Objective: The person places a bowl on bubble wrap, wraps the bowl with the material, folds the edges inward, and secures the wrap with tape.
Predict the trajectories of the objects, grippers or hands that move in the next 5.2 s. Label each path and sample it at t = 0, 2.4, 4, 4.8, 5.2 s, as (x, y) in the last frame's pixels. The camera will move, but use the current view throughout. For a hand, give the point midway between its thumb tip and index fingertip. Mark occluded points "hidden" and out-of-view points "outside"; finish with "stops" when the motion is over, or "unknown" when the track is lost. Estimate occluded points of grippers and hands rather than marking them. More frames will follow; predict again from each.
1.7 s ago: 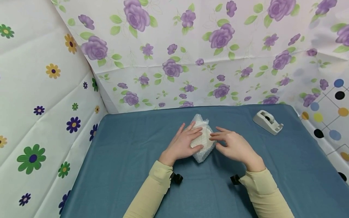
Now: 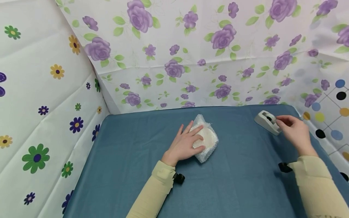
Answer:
strip of clear tape: hidden hidden (281, 120) (281, 127) (279, 128)

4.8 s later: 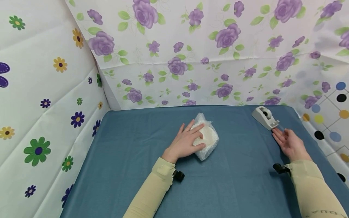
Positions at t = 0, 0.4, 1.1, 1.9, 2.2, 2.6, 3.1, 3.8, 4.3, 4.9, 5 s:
strip of clear tape: (281, 127) (279, 128) (279, 129) (280, 129) (269, 129) (247, 129) (214, 131) (205, 135) (204, 136) stops
right hand: (278, 128) (273, 131) (275, 133) (276, 132) (269, 132) (247, 131) (214, 133) (207, 137) stops

